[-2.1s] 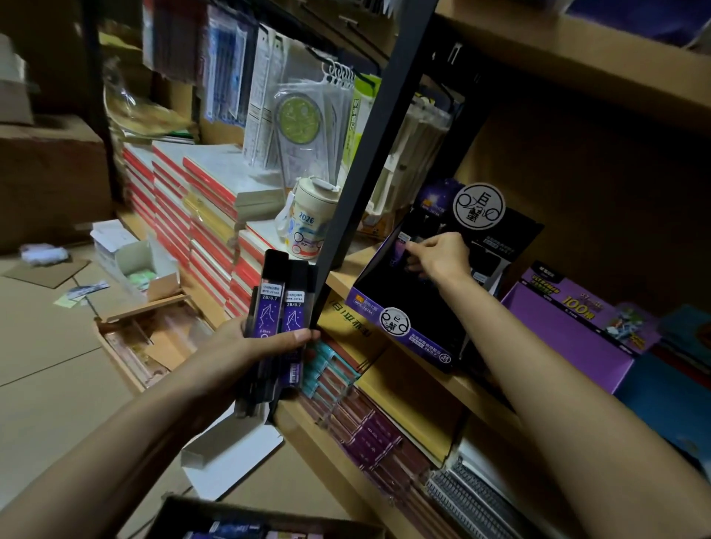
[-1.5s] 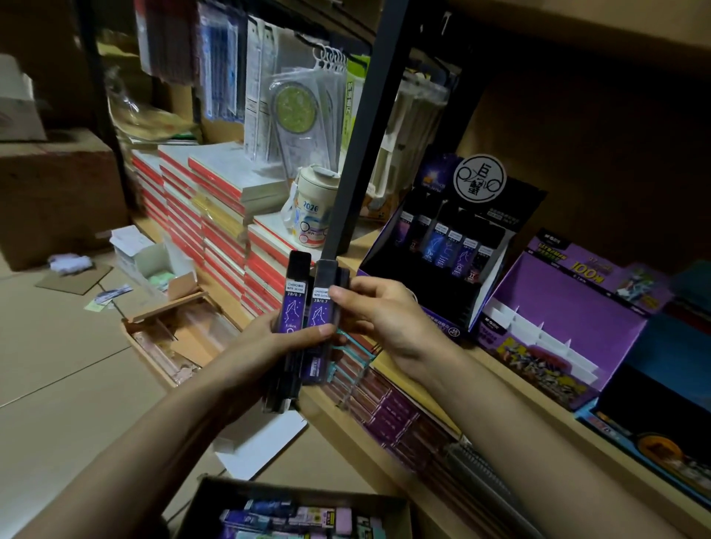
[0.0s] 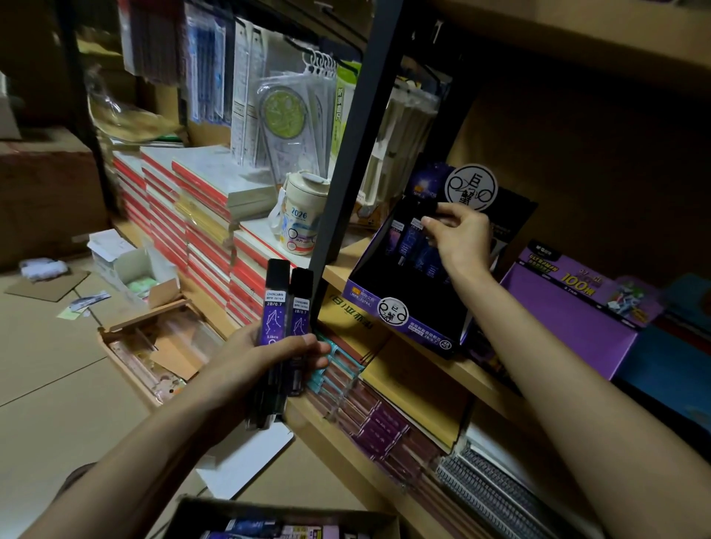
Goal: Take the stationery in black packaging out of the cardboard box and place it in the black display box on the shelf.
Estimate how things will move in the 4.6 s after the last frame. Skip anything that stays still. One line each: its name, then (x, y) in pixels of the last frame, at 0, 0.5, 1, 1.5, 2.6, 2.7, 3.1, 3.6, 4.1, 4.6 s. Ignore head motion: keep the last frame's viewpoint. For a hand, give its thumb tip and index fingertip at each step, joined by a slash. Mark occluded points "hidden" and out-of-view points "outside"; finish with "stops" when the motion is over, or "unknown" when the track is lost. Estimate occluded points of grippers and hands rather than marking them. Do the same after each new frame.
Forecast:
black lead case with purple label: (299, 328) (312, 330) (335, 341) (438, 247) (425, 255) stops
black lead case with purple label: (273, 320) (284, 321) (308, 334) (297, 328) (324, 327) (329, 326) (363, 345) (461, 257) (436, 261) (443, 261)
black lead case with teal label: hidden hidden hidden hidden hidden hidden hidden hidden (339, 362) (363, 363)
left hand: (309, 338)/(310, 331) (320, 346)/(323, 341) (348, 355)/(352, 350) (343, 339)/(323, 353) (327, 312)/(332, 329) (332, 314)/(335, 334) (365, 329)/(371, 348) (336, 314)/(339, 338) (351, 326)/(355, 332) (367, 332)/(375, 324)
right hand: (422, 219)/(431, 203) (416, 228)/(419, 238) (337, 315)/(337, 304) (454, 224)/(463, 219) (434, 244)/(440, 258) (431, 254)/(428, 267) (377, 313)/(374, 313) (486, 231)/(489, 224) (452, 240)/(455, 236) (428, 266)/(421, 281)

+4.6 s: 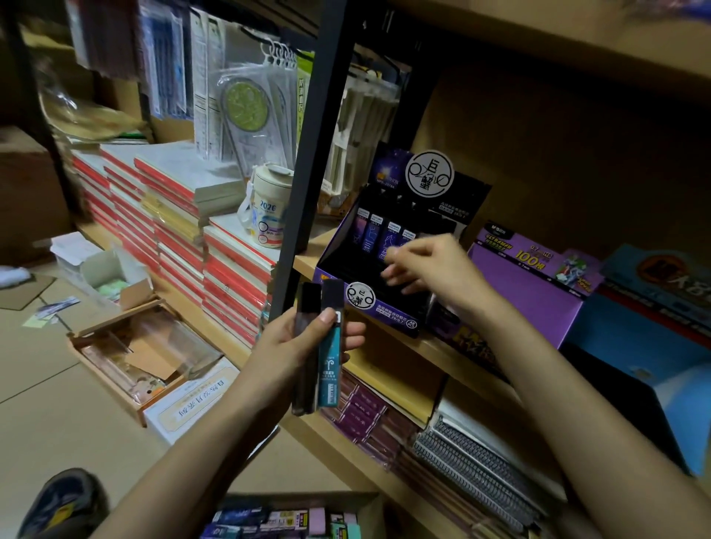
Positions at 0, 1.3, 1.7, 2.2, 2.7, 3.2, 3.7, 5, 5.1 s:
black lead case with teal label: (330, 345) (420, 253) stops
black lead case with violet label: hidden (319, 344) (320, 344) (352, 349) (440, 259) (439, 256) (437, 258) (433, 268) (433, 268)
left hand: (329, 313)/(339, 306) (340, 313)/(342, 319) (325, 293)/(344, 333) (352, 316)/(375, 338) (394, 294)/(389, 264) (382, 307)/(382, 280) (383, 307)/(382, 280) outside outside
right hand: (389, 249)/(384, 264) (436, 223)/(440, 217) (433, 229)/(437, 228) (393, 299)/(383, 302) (480, 213)/(481, 205) (463, 219)/(461, 210) (451, 224)/(453, 213) outside outside

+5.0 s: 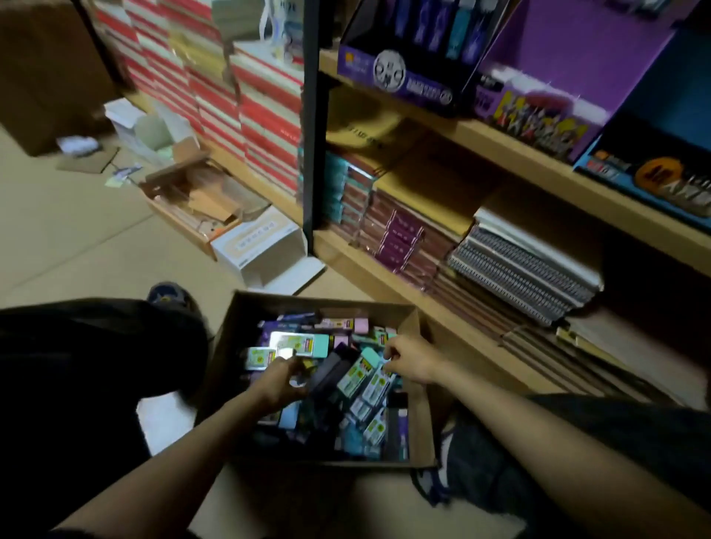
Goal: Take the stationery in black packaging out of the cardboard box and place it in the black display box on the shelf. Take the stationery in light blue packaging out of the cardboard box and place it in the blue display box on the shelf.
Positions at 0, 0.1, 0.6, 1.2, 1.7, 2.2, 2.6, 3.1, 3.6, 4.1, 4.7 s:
black lead case with purple-teal label: hidden hidden hidden hidden (373, 411) (378, 414) (384, 384) (385, 334) (435, 287) (537, 117) outside
light blue lead case: (379, 381) (379, 381) (379, 381) (378, 377) (373, 394) (365, 398) (371, 395) (359, 346) (409, 304) (450, 150) (301, 15)
light blue lead case: hidden hidden hidden (349, 385) (344, 388) (338, 387) (333, 378) (347, 332) (389, 292) (414, 138) (265, 22)
black lead case with blue label: hidden hidden hidden hidden (331, 377) (323, 383) (317, 384) (326, 354) (363, 319) (376, 181) (247, 80)
left hand: (307, 392)/(301, 372) (304, 409)/(295, 382) (336, 391)/(321, 368) (349, 389)/(327, 374) (342, 392)/(322, 375) (334, 397)/(324, 384) (334, 390)/(328, 388) (346, 338)/(347, 357) (399, 313)/(400, 315) (424, 167)/(428, 171) (285, 41)/(301, 36)
right hand: (384, 366)/(389, 363) (377, 395)/(385, 395) (373, 384)/(401, 370) (356, 394)/(365, 372) (363, 412)/(392, 388) (373, 418)/(377, 397) (376, 387)/(374, 365) (374, 329)/(377, 313) (430, 276)/(434, 268) (539, 91)/(550, 89) outside

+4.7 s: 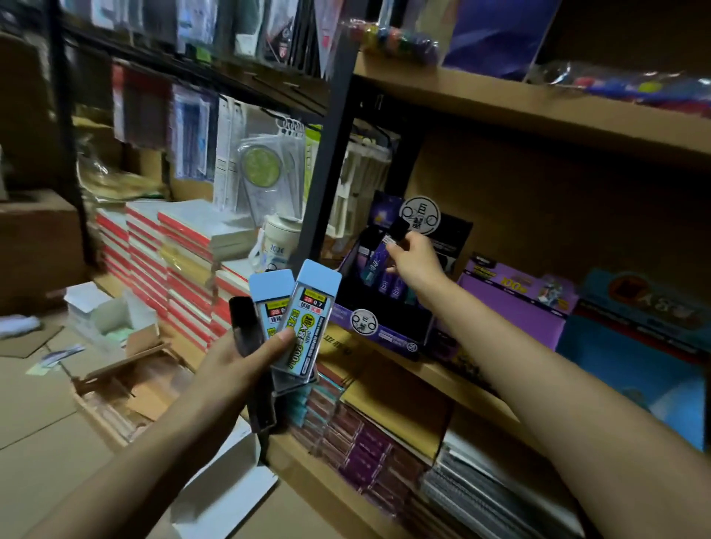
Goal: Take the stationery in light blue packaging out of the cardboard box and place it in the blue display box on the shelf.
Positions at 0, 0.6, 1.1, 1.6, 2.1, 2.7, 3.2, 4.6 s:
black lead case with purple-teal label: (380, 256) (363, 263) stops
light blue lead case: (307, 319) (285, 314) (289, 317) (330, 334) (476, 339) (629, 373) (636, 347) (606, 364)
light blue lead case: (274, 317) (257, 313) (260, 315) (299, 329) (397, 361) (429, 388) (429, 396) (477, 411)
black lead case with blue label: (251, 361) (233, 357) (237, 362) (273, 374) (369, 391) (403, 412) (403, 422) (447, 434)
left hand: (291, 336)/(301, 322) (269, 331)/(279, 319) (276, 333)/(288, 324) (314, 349)/(323, 339) (402, 363)/(409, 365) (434, 389)/(431, 384) (434, 396)/(433, 393) (481, 417)/(480, 406)
right hand: (389, 241)/(388, 244) (367, 253)/(370, 254) (361, 257)/(370, 264) (358, 286)/(348, 308) (486, 326)/(484, 316) (647, 369)/(649, 361) (645, 341)/(647, 329) (514, 379)/(505, 386)

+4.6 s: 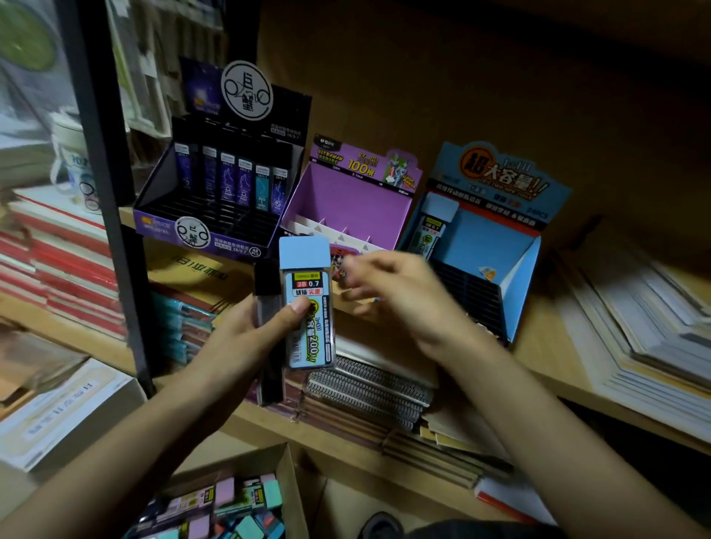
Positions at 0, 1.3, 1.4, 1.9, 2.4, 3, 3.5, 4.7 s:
light blue lead case: (308, 302) (435, 221) (436, 223) (430, 231) (435, 226) stops
black lead case with indigo label: hidden (282, 276) (283, 277) (284, 279) (267, 277) (194, 292) (253, 210) (206, 174)
black lead case with blue label: (269, 331) (254, 329) (253, 329) (255, 331) (231, 340) (170, 255) (125, 228) (33, 244)
left hand: (302, 306)/(311, 297) (285, 302)/(296, 292) (285, 302)/(297, 294) (286, 302)/(299, 295) (237, 259)/(285, 285) (212, 288)/(186, 261) (115, 230)/(135, 230) (12, 226)/(35, 231)
right hand: (346, 263)/(339, 272) (454, 212)/(459, 200) (452, 215)/(456, 205) (446, 226)/(452, 248) (263, 259)/(255, 288) (178, 260)/(171, 279) (274, 157)/(269, 158) (195, 127)/(206, 127)

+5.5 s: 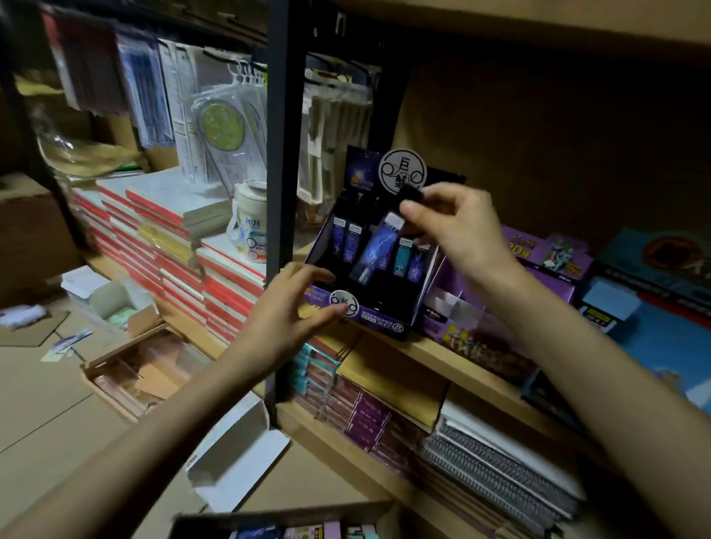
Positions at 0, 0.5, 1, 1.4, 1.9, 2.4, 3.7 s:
left hand: (345, 305)/(337, 275) (344, 308)/(343, 272) (345, 307)/(344, 270) (308, 381)/(312, 368) outside outside outside
right hand: (400, 206)/(404, 205) (385, 213)/(388, 200) (373, 224)/(379, 239) (385, 308)/(380, 295) outside outside outside

